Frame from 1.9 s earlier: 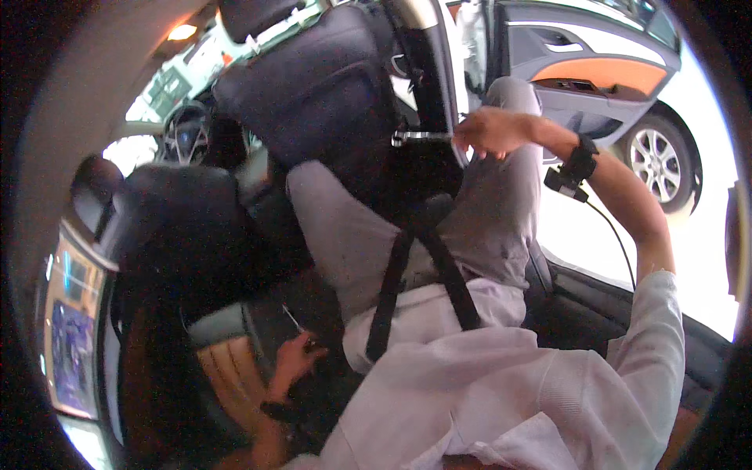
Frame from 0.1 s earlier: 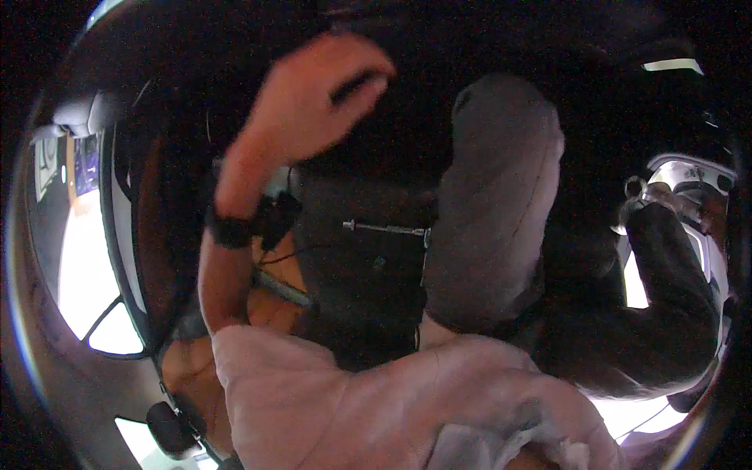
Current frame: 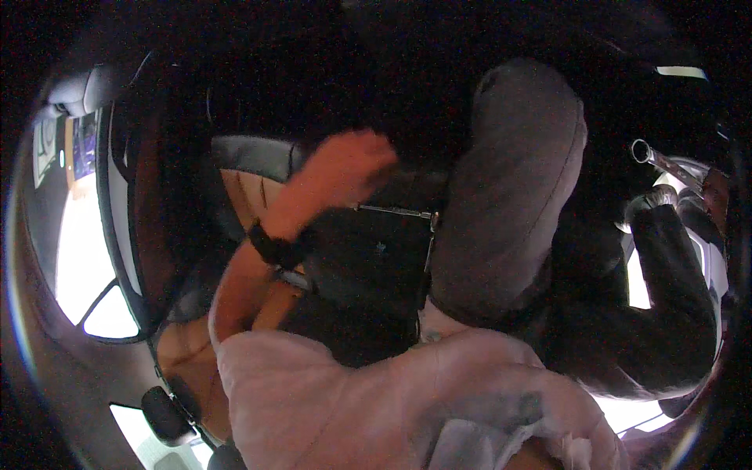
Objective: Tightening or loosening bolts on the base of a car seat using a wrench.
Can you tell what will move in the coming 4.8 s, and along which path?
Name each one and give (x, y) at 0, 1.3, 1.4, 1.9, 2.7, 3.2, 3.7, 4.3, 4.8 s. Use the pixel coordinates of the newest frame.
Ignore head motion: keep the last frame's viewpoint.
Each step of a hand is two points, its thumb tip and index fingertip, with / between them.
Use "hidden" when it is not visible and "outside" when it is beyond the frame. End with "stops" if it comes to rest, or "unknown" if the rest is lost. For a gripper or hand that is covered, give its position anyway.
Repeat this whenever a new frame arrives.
silver combination wrench: (679, 172) (632, 164) (648, 164) (633, 157) (610, 132) (566, 113) (661, 170) (643, 109) (618, 122)
ratchet with socket extension bar: (417, 214) (359, 238) (362, 237) (371, 224) stops
left hand: (389, 176)/(388, 162) (354, 274)/(348, 264) (350, 267)/(345, 257) (400, 280)/(400, 269) unknown
right hand: (710, 198)/(707, 194) (653, 182)/(651, 191) (668, 197)/(668, 197) (644, 167)/(640, 167) (625, 157)/(619, 159) (602, 139)/(597, 142) (668, 180)/(670, 190) (644, 120)/(641, 130) (615, 125)/(608, 130)

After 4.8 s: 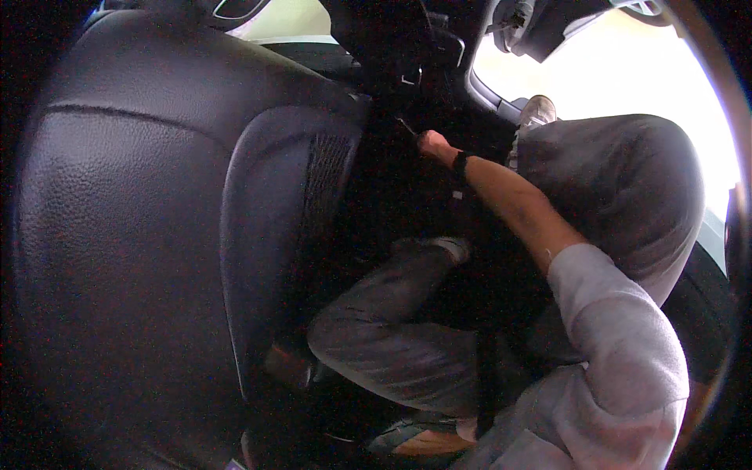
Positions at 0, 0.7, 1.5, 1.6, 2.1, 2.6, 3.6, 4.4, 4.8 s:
silver combination wrench: (412, 133) (407, 147) (418, 148) (420, 147) (441, 128) (417, 146) (414, 160) (354, 202) (350, 216)
left hand: outside outside outside outside outside outside outside (368, 402)/(361, 382) (363, 337)/(360, 316)
right hand: (414, 141)/(420, 147) (411, 158)/(415, 164) (425, 163)/(428, 164) (425, 162)/(430, 165) (450, 136)/(455, 142) (423, 154)/(436, 153) (419, 175)/(422, 184) (388, 199)/(391, 204) (351, 232)/(354, 234)

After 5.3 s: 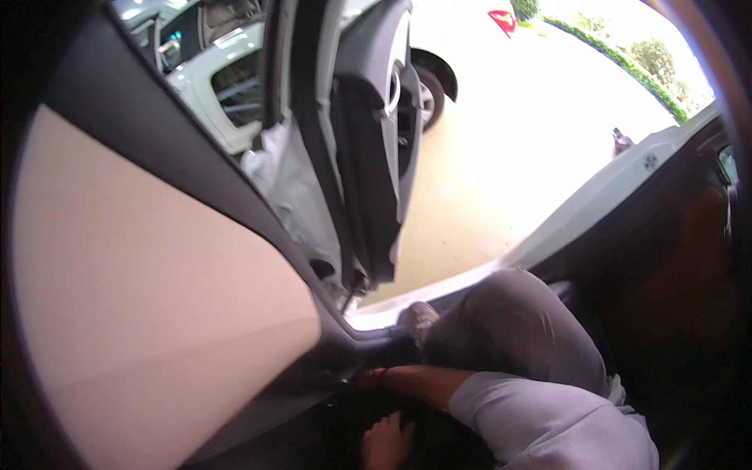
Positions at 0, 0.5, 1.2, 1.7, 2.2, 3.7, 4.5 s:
silver combination wrench: hidden hidden (362, 415) (365, 395) (368, 385) (348, 380) (349, 365)
left hand: (409, 430)/(395, 418) (412, 417)/(404, 412) outside outside unknown
right hand: (347, 389)/(354, 391) (348, 381)/(357, 384) (363, 390)/(377, 387) (376, 389)/(385, 383) (379, 378)/(389, 374) (365, 389)/(366, 387) (365, 358)/(367, 356)

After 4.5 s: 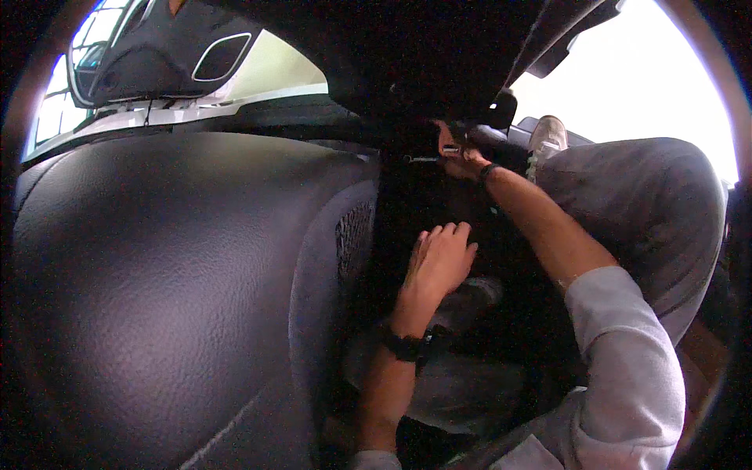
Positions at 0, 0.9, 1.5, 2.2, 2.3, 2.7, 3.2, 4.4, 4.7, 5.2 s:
silver combination wrench: (430, 159) (408, 184) (424, 174) (445, 148) (435, 167) (422, 177) (448, 169) (425, 158) (434, 157) (464, 145)
left hand: (481, 247)/(472, 232) (470, 244)/(461, 231) (470, 244)/(462, 233) (494, 244)/(484, 229) (483, 243)/(473, 228) (481, 240)/(472, 227) (490, 241)/(482, 228) (478, 245)/(469, 230) (491, 250)/(481, 235) (521, 256)/(514, 238)
right hand: (452, 160)/(454, 159) (417, 193)/(426, 204) (434, 191)/(430, 189) (444, 171)/(445, 170) (434, 181)/(439, 182) (435, 197)/(436, 197) (451, 185)/(450, 182) (438, 161)/(443, 157) (444, 161)/(449, 158) (471, 165)/(476, 165)

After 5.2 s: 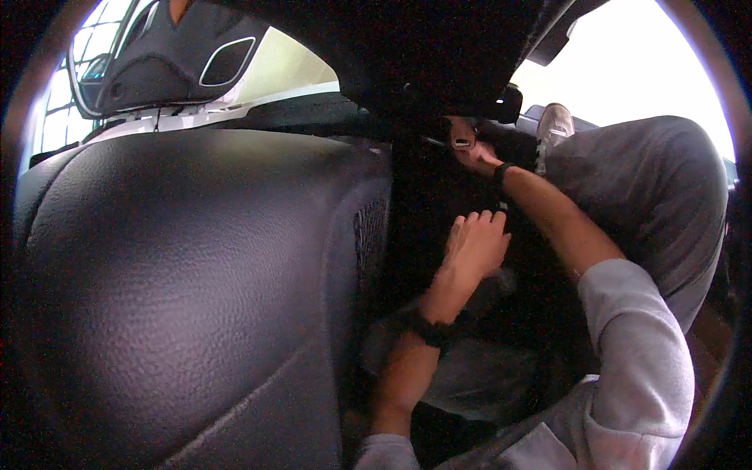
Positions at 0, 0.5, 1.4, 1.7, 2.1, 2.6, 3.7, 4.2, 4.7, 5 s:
silver combination wrench: (443, 143) (420, 173) (422, 159) (402, 171) (409, 165) (384, 160) (406, 181) (408, 165) (407, 163) (396, 153)
left hand: (507, 237)/(498, 222) (487, 240)/(477, 228) (499, 237)/(489, 223) (466, 235)/(455, 223) (466, 235)/(456, 220) (464, 236)/(455, 222) (473, 233)/(462, 220) (468, 232)/(458, 218) (470, 231)/(460, 217) (462, 232)/(452, 219)
right hand: (452, 161)/(457, 160) (427, 186)/(429, 189) (457, 162)/(455, 167) (416, 174)/(416, 179) (416, 169)/(422, 173) (410, 164)/(415, 167) (416, 193)/(422, 197) (422, 174)/(429, 177) (425, 165)/(429, 165) (413, 158)/(415, 154)

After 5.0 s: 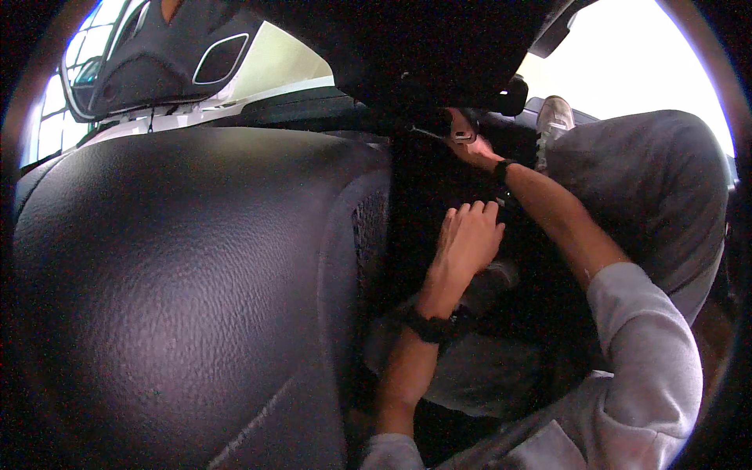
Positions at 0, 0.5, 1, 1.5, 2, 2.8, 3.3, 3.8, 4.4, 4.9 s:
silver combination wrench: (436, 135) (443, 166) (445, 164) (450, 154) (476, 133) (446, 164) (453, 148) (450, 163) (469, 252) hidden
left hand: (504, 227)/(494, 211) (508, 227)/(497, 212) (514, 226)/(503, 210) (508, 227)/(498, 211) (517, 225)/(507, 210) (510, 227)/(500, 211) (509, 228)/(498, 213) (500, 226)/(490, 209) (445, 216)/(440, 209) (405, 172)/(402, 165)
right hand: (453, 141)/(455, 137) (456, 177)/(454, 181) (450, 178)/(448, 181) (459, 167)/(457, 167) (478, 144)/(480, 144) (457, 178)/(461, 183) (468, 154)/(470, 156) (469, 158)/(475, 167) (516, 212)/(515, 202) (526, 286)/(528, 273)

